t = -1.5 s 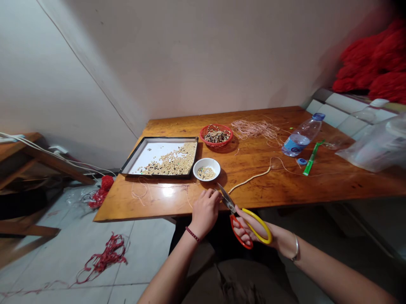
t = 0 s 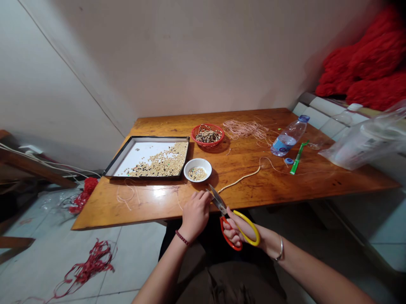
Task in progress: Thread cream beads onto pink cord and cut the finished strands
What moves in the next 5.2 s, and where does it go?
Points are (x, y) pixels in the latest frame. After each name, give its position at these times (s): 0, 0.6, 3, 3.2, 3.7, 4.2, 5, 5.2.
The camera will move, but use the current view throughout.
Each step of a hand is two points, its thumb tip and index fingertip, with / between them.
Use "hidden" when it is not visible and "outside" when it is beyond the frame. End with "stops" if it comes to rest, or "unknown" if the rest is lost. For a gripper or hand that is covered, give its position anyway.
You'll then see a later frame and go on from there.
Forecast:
scissors with red and yellow handles: (230, 219) (230, 218) (304, 186) (303, 187) (288, 168) (276, 165) (280, 168) (279, 168)
strand of cream beads on pink cord: (239, 180) (239, 179) (255, 177) (253, 179) (253, 180) (254, 179) (239, 177) (240, 177)
left hand: (209, 199)/(212, 202) (204, 194)/(206, 196) (253, 169)/(251, 169) (253, 171)/(248, 173) (256, 172)/(254, 172) (259, 172)/(257, 173) (208, 192)/(209, 190) (205, 195)/(207, 197)
right hand: (225, 206)/(229, 228) (228, 207)/(226, 231) (306, 187)/(301, 200) (298, 181)/(296, 196) (283, 163)/(282, 176) (269, 165)/(269, 169) stops

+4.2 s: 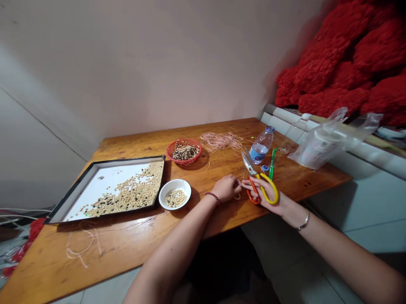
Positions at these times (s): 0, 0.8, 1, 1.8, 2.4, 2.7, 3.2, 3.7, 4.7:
scissors with red and yellow handles: (256, 179) (259, 181) (259, 181) (250, 190) (241, 199) (240, 198) (249, 198) (288, 214) (271, 228)
strand of cream beads on pink cord: (238, 196) (222, 198) (223, 197) (207, 214) (194, 229) (194, 229) (195, 227) (186, 228) (195, 223)
left hand: (241, 187)/(239, 187) (190, 223)/(192, 219) (188, 225)/(191, 226) (151, 238)/(153, 238) (142, 247)/(143, 249) (142, 244)/(142, 245) (140, 244)/(141, 245) (222, 217)/(219, 212) (233, 204)/(229, 204)

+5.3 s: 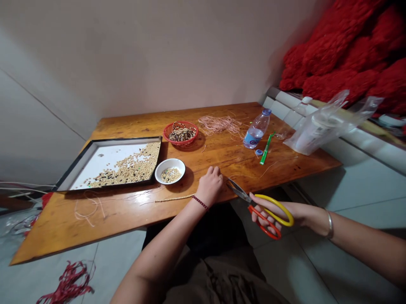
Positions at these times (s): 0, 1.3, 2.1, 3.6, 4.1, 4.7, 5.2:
scissors with red and yellow handles: (255, 204) (248, 200) (247, 199) (247, 201) stops
right hand: (252, 196)/(256, 222) (242, 192)/(249, 212) (241, 191)/(248, 211) (239, 191)/(248, 211) (239, 190)/(247, 211) (240, 194)/(246, 214) (240, 193)/(245, 214)

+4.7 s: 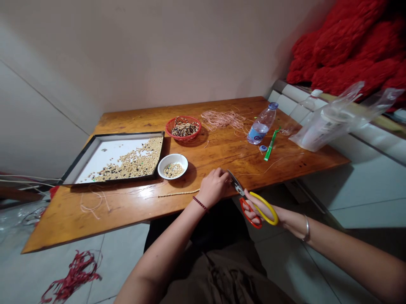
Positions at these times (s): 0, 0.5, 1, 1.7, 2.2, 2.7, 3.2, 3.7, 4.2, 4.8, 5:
scissors with red and yellow handles: (248, 198) (248, 198) (254, 196) (232, 151) (227, 154) stops
strand of cream beads on pink cord: (191, 192) (191, 192) (190, 192) (193, 191) (189, 195) (191, 194) (190, 195) (189, 194) (184, 178) (189, 169) (188, 170)
left hand: (230, 180)/(228, 180) (230, 181)/(229, 180) (229, 179)/(226, 179) (191, 190)/(191, 181) (148, 198)/(150, 196) (146, 202)/(147, 205) (148, 200)/(147, 202) (150, 198)/(156, 196) (168, 159)/(171, 151) (177, 153)/(182, 150) (179, 153)/(182, 150)
right hand: (243, 189)/(248, 209) (243, 189)/(248, 210) (253, 188)/(251, 209) (229, 153)/(238, 154) (230, 160)/(229, 159) (230, 178)/(228, 177) (226, 179)/(226, 180) (217, 175)/(216, 173) (197, 140)/(195, 137) (186, 137)/(186, 135) (180, 145)/(182, 145)

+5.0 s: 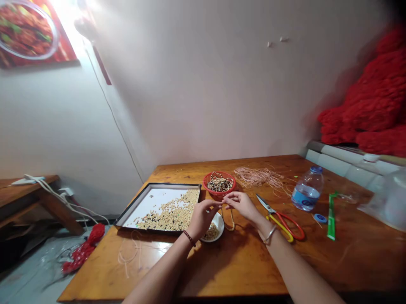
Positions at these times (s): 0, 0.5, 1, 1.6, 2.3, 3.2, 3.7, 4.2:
left hand: (221, 206)/(223, 203) (220, 203)/(218, 198) (219, 202)/(219, 205) (223, 207)/(214, 197) (224, 210)/(215, 200) (220, 204)/(219, 205) (224, 210)/(224, 208) (223, 208)/(220, 209)
right hand: (222, 198)/(222, 197) (219, 202)/(218, 201) (219, 204)/(218, 204) (219, 205)/(218, 206) (221, 206)/(223, 215) (219, 201)/(218, 204) (222, 200)/(220, 202) (219, 202)/(218, 205)

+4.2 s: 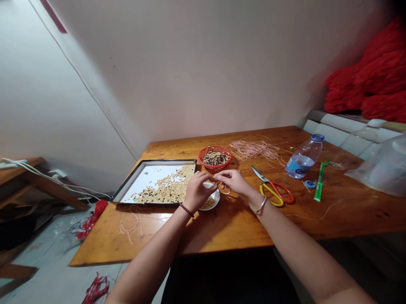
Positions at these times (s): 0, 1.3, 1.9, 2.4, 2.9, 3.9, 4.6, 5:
strand of cream beads on pink cord: (225, 193) (225, 189) (224, 189) (224, 189) (221, 186) (221, 186) (222, 189) (219, 184)
left hand: (217, 181)/(215, 182) (217, 179)/(216, 178) (213, 176)/(213, 178) (212, 175)/(213, 178) (212, 173)/(211, 178) (215, 173)/(212, 178) (215, 174)/(214, 178) (212, 172)/(211, 176)
right hand: (214, 176)/(213, 179) (216, 173)/(214, 176) (221, 168)/(221, 170) stops

